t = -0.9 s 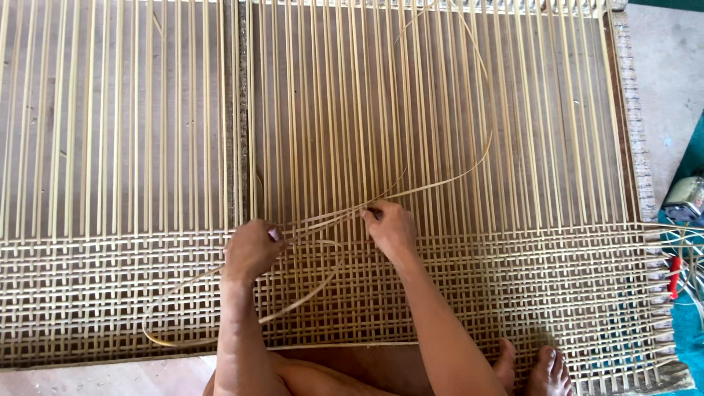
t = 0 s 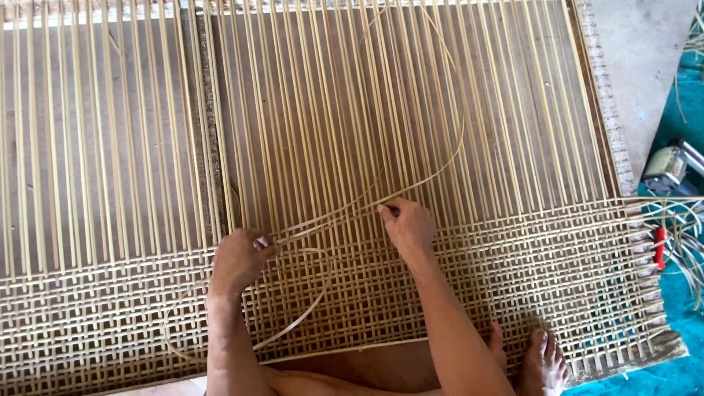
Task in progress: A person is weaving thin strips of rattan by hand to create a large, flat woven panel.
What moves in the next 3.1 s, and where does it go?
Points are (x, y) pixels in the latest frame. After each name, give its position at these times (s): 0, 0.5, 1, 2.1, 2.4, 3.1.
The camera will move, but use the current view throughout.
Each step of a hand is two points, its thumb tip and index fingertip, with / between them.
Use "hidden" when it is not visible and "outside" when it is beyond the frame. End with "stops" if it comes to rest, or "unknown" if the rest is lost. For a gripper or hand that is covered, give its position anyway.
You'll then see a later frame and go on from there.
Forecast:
long thin rattan strip: (336, 221) (346, 217) (354, 214) (369, 207) (370, 207) (364, 203)
left hand: (278, 258)/(274, 257) (279, 255)/(273, 253) (278, 255)/(273, 254) (287, 246)/(279, 246) (295, 244)/(288, 248) (318, 252)/(315, 247)
right hand: (377, 210)/(381, 211) (397, 206)/(404, 205) (410, 201)/(417, 201) (441, 189)/(448, 187) (454, 193)/(460, 192) (552, 189)/(542, 200)

